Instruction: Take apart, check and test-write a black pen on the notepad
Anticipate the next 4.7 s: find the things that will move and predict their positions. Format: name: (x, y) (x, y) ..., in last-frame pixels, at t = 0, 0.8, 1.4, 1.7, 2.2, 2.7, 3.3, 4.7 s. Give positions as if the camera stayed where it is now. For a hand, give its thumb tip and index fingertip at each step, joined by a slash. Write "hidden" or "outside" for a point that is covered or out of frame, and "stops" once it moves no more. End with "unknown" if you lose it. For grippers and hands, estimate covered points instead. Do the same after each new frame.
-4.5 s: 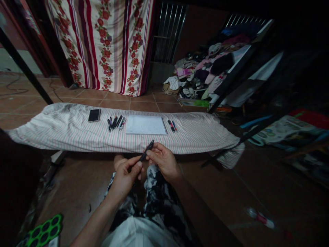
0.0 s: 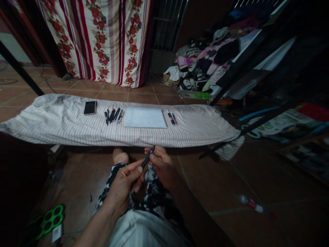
black pen: (147, 159) (147, 161) (147, 160) (149, 163) (147, 162) (149, 161) (148, 163) (147, 167)
left hand: (144, 166)/(148, 160) (144, 167)/(148, 161) (145, 168)/(149, 162) (147, 168)/(150, 162) (145, 167)/(149, 163) (146, 168)/(148, 161) (146, 170)/(143, 163) (144, 172)/(145, 167)
right hand: (150, 155)/(147, 152) (151, 154)/(147, 152) (152, 154)/(146, 152) (151, 156)/(150, 156) (153, 154)/(147, 150) (147, 154)/(149, 159) (149, 158)/(150, 158) (151, 159)/(153, 163)

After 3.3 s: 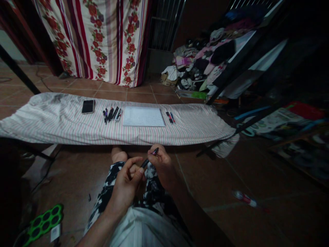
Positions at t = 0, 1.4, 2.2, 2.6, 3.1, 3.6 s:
black pen: (148, 160) (147, 164) (147, 162) (150, 165) (155, 163) (160, 167)
left hand: (145, 166)/(143, 160) (143, 169)/(144, 164) (144, 165)/(145, 163) (149, 170)/(151, 172) (152, 168)/(153, 166) (160, 174)/(160, 173)

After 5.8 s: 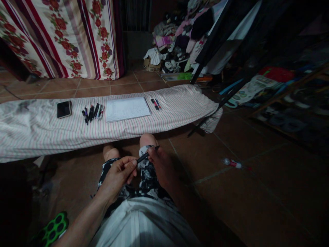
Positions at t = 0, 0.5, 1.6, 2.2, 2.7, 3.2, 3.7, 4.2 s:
black pen: (144, 156) (139, 160) (142, 213) (134, 183) (136, 183) (131, 182) (133, 173) (133, 173)
left hand: (139, 159)/(139, 163) (137, 165)/(138, 163) (128, 228)/(134, 207) (125, 189)/(133, 182) (125, 188)/(133, 179) (123, 189)/(130, 178) (127, 176)/(132, 175) (127, 179)/(132, 174)

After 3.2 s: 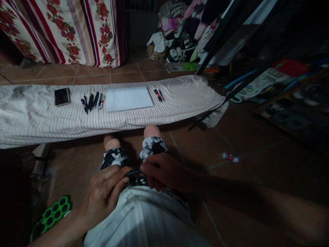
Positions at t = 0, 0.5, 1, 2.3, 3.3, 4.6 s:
black pen: (135, 173) (136, 164) (137, 164) (142, 164) (138, 158) (136, 157)
left hand: (126, 179)/(134, 170) (130, 167)/(135, 166) (130, 170)/(135, 165) (129, 174)/(138, 164) (129, 163)/(133, 158) (132, 164)/(135, 163)
right hand: (141, 166)/(145, 178) (146, 164)/(142, 160) (143, 156)/(141, 156) (145, 153)/(151, 170) (146, 158)/(144, 152) (145, 154)/(141, 153)

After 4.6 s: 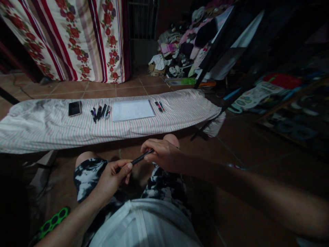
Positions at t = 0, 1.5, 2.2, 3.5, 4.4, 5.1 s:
black pen: (138, 158) (142, 154) (142, 152) (145, 146) (146, 148) (148, 150)
left hand: (135, 164)/(137, 165) (140, 156)/(141, 161) (139, 156)/(141, 162) (143, 153)/(144, 159) (145, 155)/(149, 159) (147, 155)/(150, 160)
right hand: (146, 155)/(142, 154) (147, 147)/(144, 147) (148, 152)/(145, 147) (145, 140)/(144, 144) (150, 142)/(148, 139) (148, 146)/(150, 142)

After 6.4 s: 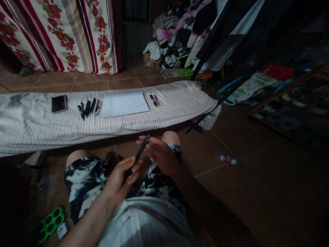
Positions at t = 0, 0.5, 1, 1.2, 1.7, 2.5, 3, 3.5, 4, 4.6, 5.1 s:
black pen: (140, 151) (140, 151) (140, 151) (141, 152) (141, 153) (141, 154) (144, 154) (144, 155) (147, 151) stops
left hand: (138, 158)/(142, 163) (138, 157)/(141, 162) (138, 158)/(141, 163) (140, 158)/(143, 163) (139, 157)/(142, 161) (140, 162)/(142, 155) (136, 158)/(142, 156) (141, 163)/(139, 165) (145, 158)/(145, 153) (139, 161)/(144, 169) (131, 166)/(139, 155)
right hand: (146, 144)/(141, 139) (144, 144)/(143, 142) (145, 143)/(141, 139) (144, 145)/(145, 143) (145, 145)/(140, 144) (145, 146)/(143, 145) (149, 144)/(146, 146) (148, 147)/(145, 149) (153, 144)/(150, 145) (159, 141)/(156, 143) (158, 143)/(155, 145)

